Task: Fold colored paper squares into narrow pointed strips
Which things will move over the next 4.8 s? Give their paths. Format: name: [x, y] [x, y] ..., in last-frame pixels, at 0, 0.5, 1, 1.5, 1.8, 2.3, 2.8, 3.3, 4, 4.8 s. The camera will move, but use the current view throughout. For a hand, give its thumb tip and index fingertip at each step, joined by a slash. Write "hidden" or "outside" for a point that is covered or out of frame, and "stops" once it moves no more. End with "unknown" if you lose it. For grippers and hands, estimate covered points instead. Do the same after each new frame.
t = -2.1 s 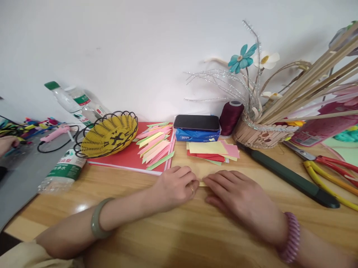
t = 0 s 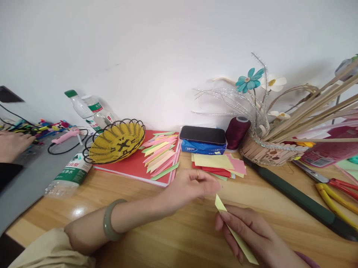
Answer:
narrow folded yellow paper strip: [235, 231] [234, 230] [233, 232] [232, 230] [214, 194] [213, 185] hidden hidden hidden hidden
yellow paper sheet: [213, 161] [213, 161] [213, 161] [213, 161] [213, 161] [213, 161] [213, 161] [211, 160] [219, 178] [222, 205]
left hand: [222, 186]/[222, 189] [230, 207]/[224, 205] [225, 209]/[223, 207] [220, 195]/[219, 206] [210, 179]/[206, 188] [197, 162]/[198, 171] [143, 163]/[149, 157] [180, 174]/[185, 172] [210, 195]/[212, 166] [206, 207]/[204, 213]
right hand: [219, 209]/[214, 235] [218, 212]/[218, 236] [217, 211]/[219, 240] [217, 212]/[217, 239] [220, 204]/[215, 225] [227, 200]/[220, 221] [224, 197]/[221, 215] [224, 166]/[216, 159] [233, 187]/[223, 180] [242, 212]/[232, 210]

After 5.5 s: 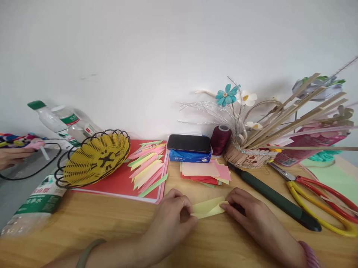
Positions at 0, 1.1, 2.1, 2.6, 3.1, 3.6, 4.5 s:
yellow paper sheet: [208, 208] [205, 203] [205, 203] [206, 203] [208, 203] [202, 210] [194, 214]
left hand: [191, 216]/[192, 215] [186, 207]/[190, 209] [187, 206]/[190, 211] [199, 209]/[209, 207] [200, 222]/[205, 212] [185, 232]/[192, 217] [179, 231]/[191, 219]
right hand: [223, 202]/[229, 211] [220, 199]/[226, 204] [221, 198]/[230, 206] [223, 197]/[230, 204] [209, 259]/[202, 209] [214, 263]/[204, 211] outside/[189, 226]

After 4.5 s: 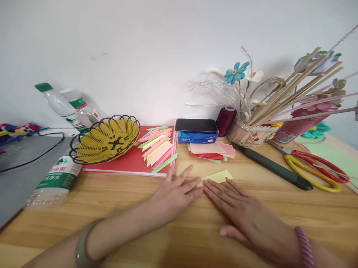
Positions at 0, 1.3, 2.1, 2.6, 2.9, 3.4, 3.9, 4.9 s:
yellow paper sheet: [209, 179] [223, 177] [226, 189] [218, 193] [229, 194] [218, 180] [213, 177] [215, 178]
left hand: [193, 198]/[203, 189] [208, 171]/[209, 173] [232, 210]/[231, 176] [214, 184]/[220, 185] [227, 189]/[230, 180] [212, 184]/[209, 185] [203, 178]/[204, 180] [200, 205]/[206, 197]
right hand: [218, 234]/[205, 190] [239, 179]/[234, 183] [250, 183]/[237, 178] [246, 200]/[232, 175] [242, 193]/[230, 181] [233, 199]/[218, 194] [224, 197]/[213, 197] [217, 193]/[216, 199]

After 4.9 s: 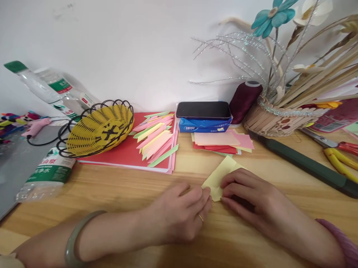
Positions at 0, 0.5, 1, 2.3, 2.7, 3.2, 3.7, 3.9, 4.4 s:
yellow paper sheet: [224, 178] [223, 176] [223, 177] [229, 217] [227, 226] [226, 226] stops
left hand: [203, 212]/[211, 199] [204, 213]/[211, 201] [207, 210]/[214, 196] [208, 198]/[204, 190] [209, 195]/[209, 194] [209, 198]/[208, 196] [205, 194]/[203, 198] [207, 196]/[206, 201] [210, 205]/[211, 202]
right hand: [225, 197]/[223, 203] [225, 191]/[225, 200] [225, 192]/[225, 201] [227, 219]/[216, 216] [225, 192]/[225, 194] [234, 212]/[219, 200] [228, 203]/[218, 201] [231, 206]/[216, 199] [237, 208]/[217, 200]

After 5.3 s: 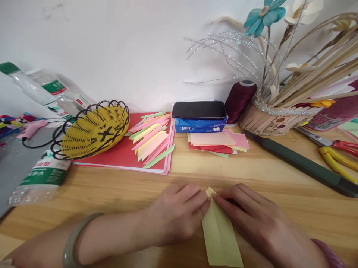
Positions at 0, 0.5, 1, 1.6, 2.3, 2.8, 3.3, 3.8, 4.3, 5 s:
yellow paper sheet: [219, 228] [219, 229] [219, 228] [220, 229] [215, 219] [217, 193] [215, 188] [215, 186] stops
left hand: [204, 208]/[204, 205] [205, 208]/[206, 202] [204, 207]/[208, 203] [205, 208]/[207, 203] [207, 196]/[204, 192] [202, 215]/[199, 215] [200, 213]/[203, 208] [200, 221]/[201, 212] [205, 223]/[212, 206] [204, 225]/[211, 206]
right hand: [231, 209]/[214, 204] [228, 208]/[212, 204] [226, 198]/[210, 192] [231, 207]/[214, 202] [244, 251]/[221, 235] [219, 221]/[211, 212] [220, 215]/[219, 218] [221, 202]/[223, 210] [221, 198]/[218, 205] [219, 195]/[219, 203]

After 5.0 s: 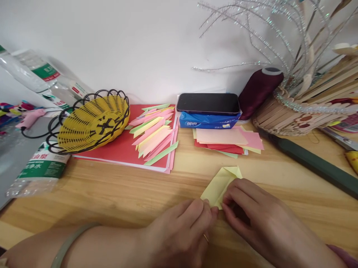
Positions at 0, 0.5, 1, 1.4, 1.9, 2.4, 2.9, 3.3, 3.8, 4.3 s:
yellow paper sheet: [221, 188] [221, 187] [223, 190] [229, 206] [218, 238] [229, 237] stops
left hand: [209, 233]/[216, 211] [210, 231]/[218, 209] [207, 230]/[216, 209] [202, 202]/[206, 197] [210, 206]/[207, 206] [209, 209]/[212, 206] [203, 214]/[214, 207] [205, 215]/[210, 209] [206, 221]/[215, 207] [205, 215]/[215, 205]
right hand: [227, 201]/[225, 209] [228, 201]/[225, 209] [253, 217]/[227, 210] [241, 246]/[214, 225] [228, 205]/[225, 202] [241, 217]/[223, 205] [241, 224]/[218, 209] [249, 232]/[219, 211] [248, 233]/[220, 214] [232, 215]/[217, 205]

